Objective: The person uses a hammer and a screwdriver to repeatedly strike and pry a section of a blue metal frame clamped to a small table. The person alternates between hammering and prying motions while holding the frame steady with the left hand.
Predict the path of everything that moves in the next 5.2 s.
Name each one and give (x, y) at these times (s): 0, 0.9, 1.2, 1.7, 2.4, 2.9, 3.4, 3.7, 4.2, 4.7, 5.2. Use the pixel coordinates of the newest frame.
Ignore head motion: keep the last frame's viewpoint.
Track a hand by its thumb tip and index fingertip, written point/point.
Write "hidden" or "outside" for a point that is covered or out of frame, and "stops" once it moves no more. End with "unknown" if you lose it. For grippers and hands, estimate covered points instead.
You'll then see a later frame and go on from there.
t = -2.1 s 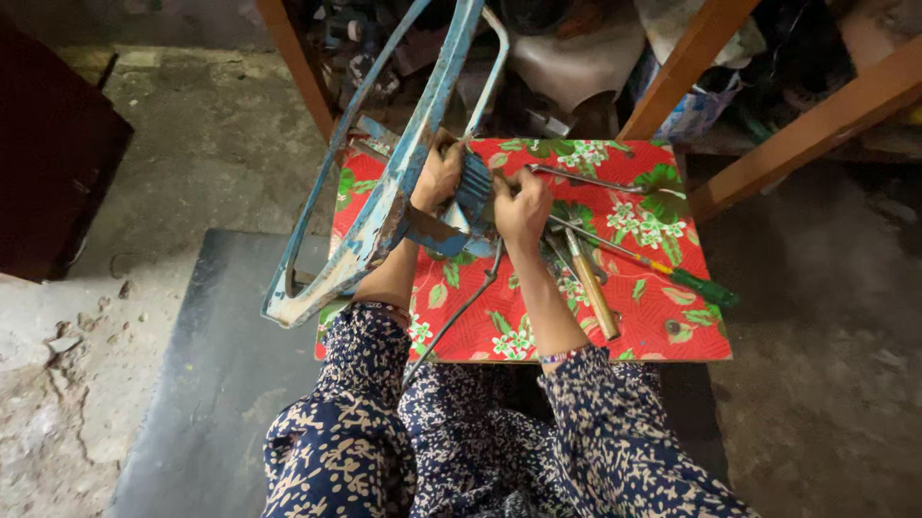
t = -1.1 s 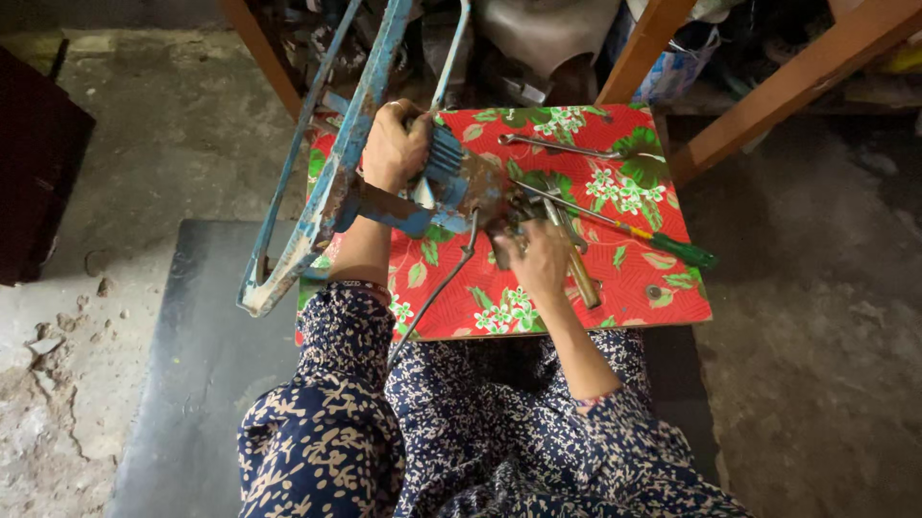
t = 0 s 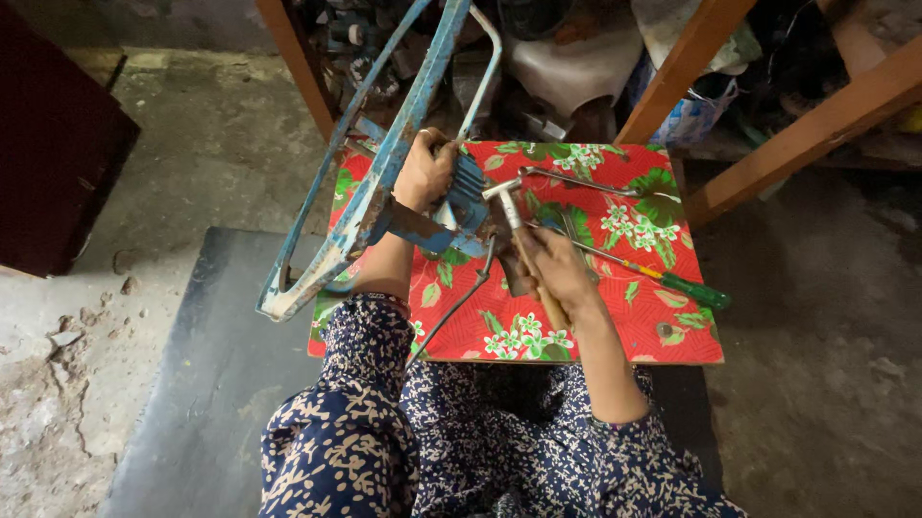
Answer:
wooden-handled hammer: (527, 250) (513, 252) (511, 256) (511, 259) (530, 264) (544, 263) (523, 267) (525, 265) (527, 264) (528, 256) (538, 252)
right hand: (527, 235)/(519, 245) (508, 244)/(502, 256) (508, 242)/(504, 253) (504, 246)/(500, 258) (516, 261)/(532, 264) (538, 262)/(546, 262) (516, 259)/(514, 276) (516, 253)/(520, 268) (519, 247)/(525, 259) (519, 244)/(526, 250) (521, 243)/(530, 249)

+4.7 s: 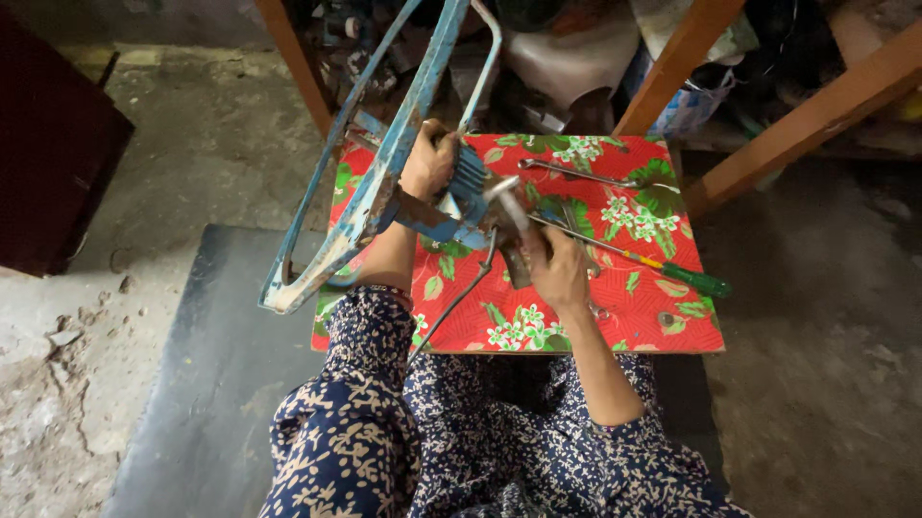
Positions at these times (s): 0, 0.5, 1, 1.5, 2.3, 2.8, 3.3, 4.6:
wooden-handled hammer: (534, 245) (544, 241) (552, 231) (558, 240) (553, 245) (559, 242) (554, 253) (548, 264)
right hand: (525, 232)/(532, 239) (528, 231)/(536, 238) (532, 226)/(536, 203) (536, 234)/(541, 217) (537, 235)/(543, 218) (543, 239)/(550, 226) (539, 246)/(542, 234) (537, 254)/(549, 234)

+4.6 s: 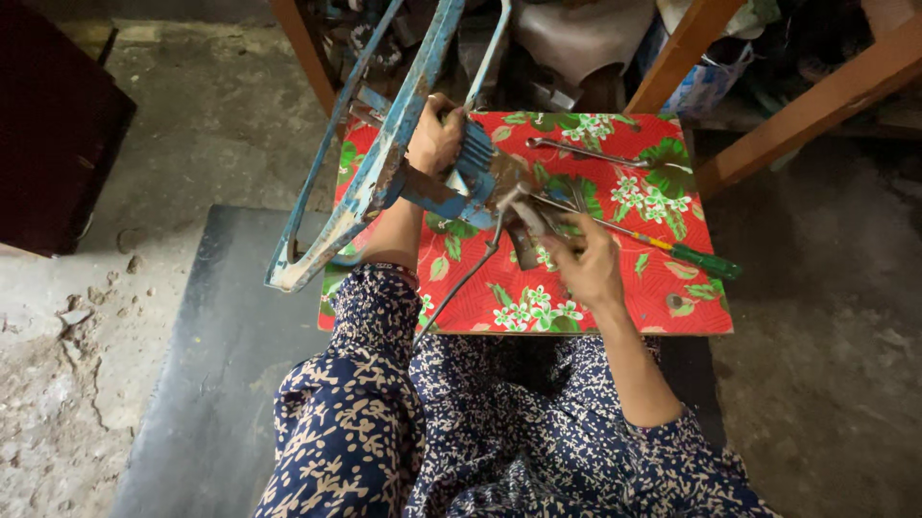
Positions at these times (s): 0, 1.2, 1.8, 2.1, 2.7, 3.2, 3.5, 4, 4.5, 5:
wooden-handled hammer: (555, 248) (520, 261) (514, 264) (518, 252) (526, 249) (525, 261) (522, 266) (526, 252) stops
right hand: (544, 237)/(556, 216) (500, 258)/(504, 238) (489, 258)/(496, 241) (490, 254)/(500, 244) (498, 254)/(508, 240) (503, 255)/(508, 242) (499, 259)/(505, 250) (500, 256)/(509, 245) (505, 249)/(515, 236) (506, 255)/(518, 245)

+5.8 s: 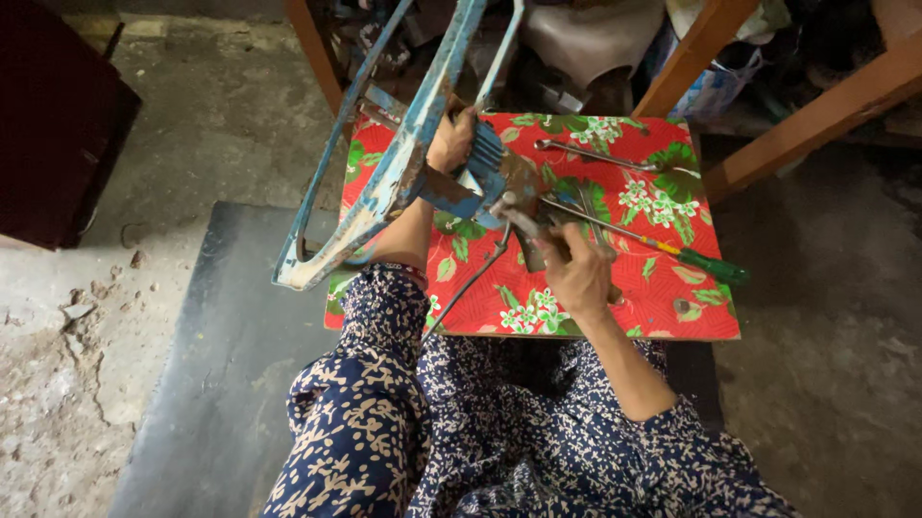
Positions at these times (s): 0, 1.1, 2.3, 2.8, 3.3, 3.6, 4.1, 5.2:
wooden-handled hammer: (552, 248) (563, 234) (565, 237) (566, 216) (572, 215) stops
right hand: (540, 234)/(553, 235) (555, 223)/(563, 226) (553, 223)/(563, 222) (563, 201)/(575, 204) (560, 200)/(570, 202) (557, 205)/(570, 210) stops

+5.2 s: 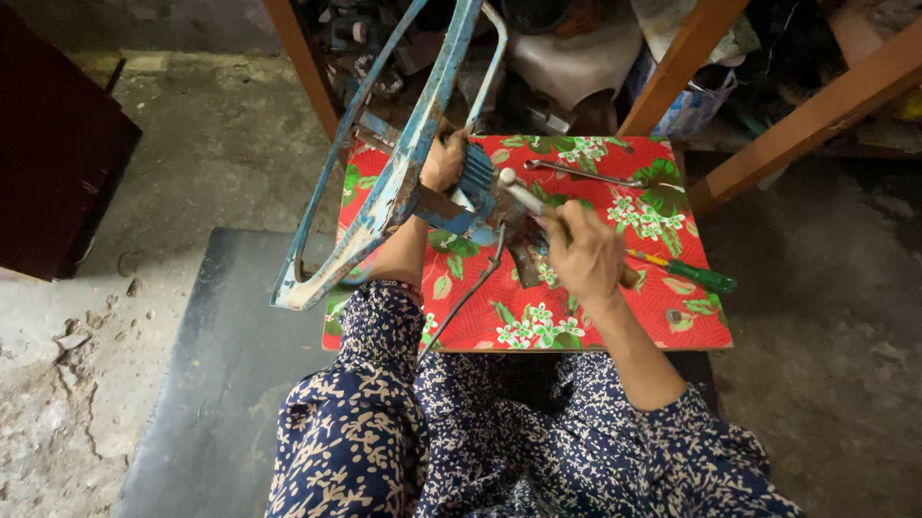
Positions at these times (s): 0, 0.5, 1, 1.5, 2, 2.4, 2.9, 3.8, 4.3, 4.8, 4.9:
wooden-handled hammer: (563, 226) (561, 229) (562, 227) (558, 247) (549, 239) (545, 255) (543, 236) (548, 225) (543, 239) (546, 230) (547, 240)
right hand: (542, 215)/(557, 221) (536, 219)/(555, 225) (538, 216)/(558, 221) (533, 233)/(549, 236) (536, 229)/(552, 233) (550, 222)/(557, 231) (531, 228)/(536, 212) (550, 210)/(550, 212) (532, 221)/(533, 208) (533, 216)/(537, 198) (528, 224)/(536, 207)

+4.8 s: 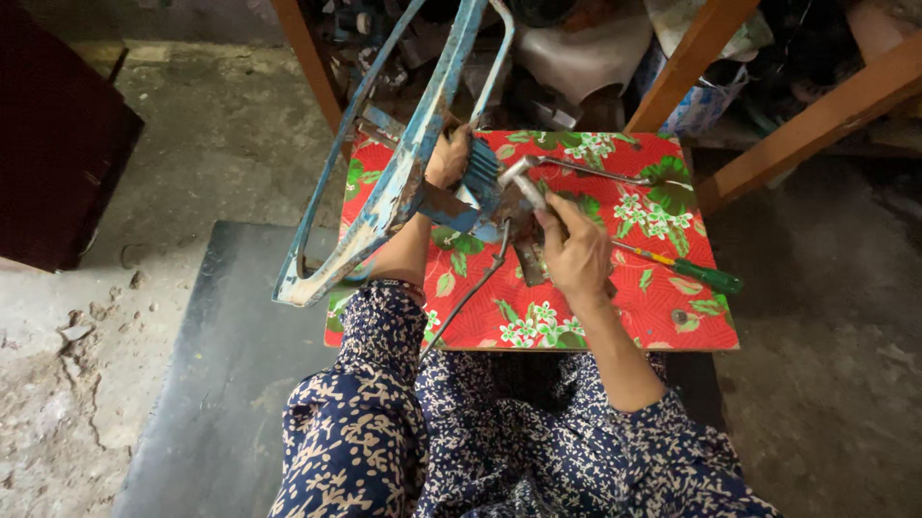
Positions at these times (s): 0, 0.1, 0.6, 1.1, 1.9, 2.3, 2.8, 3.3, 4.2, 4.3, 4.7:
wooden-handled hammer: (553, 227) (555, 237) (558, 226) (549, 246) (554, 234) (547, 263) (601, 214) (595, 224) stops
right hand: (540, 213)/(545, 195) (535, 221)/(543, 203) (538, 218)/(546, 203) (537, 226)/(543, 219) (539, 224)/(546, 224) (536, 251)/(548, 241) (582, 205)/(593, 210) (487, 209)/(503, 182) (495, 194)/(501, 188) (494, 192)/(501, 188) (490, 201)/(495, 201)

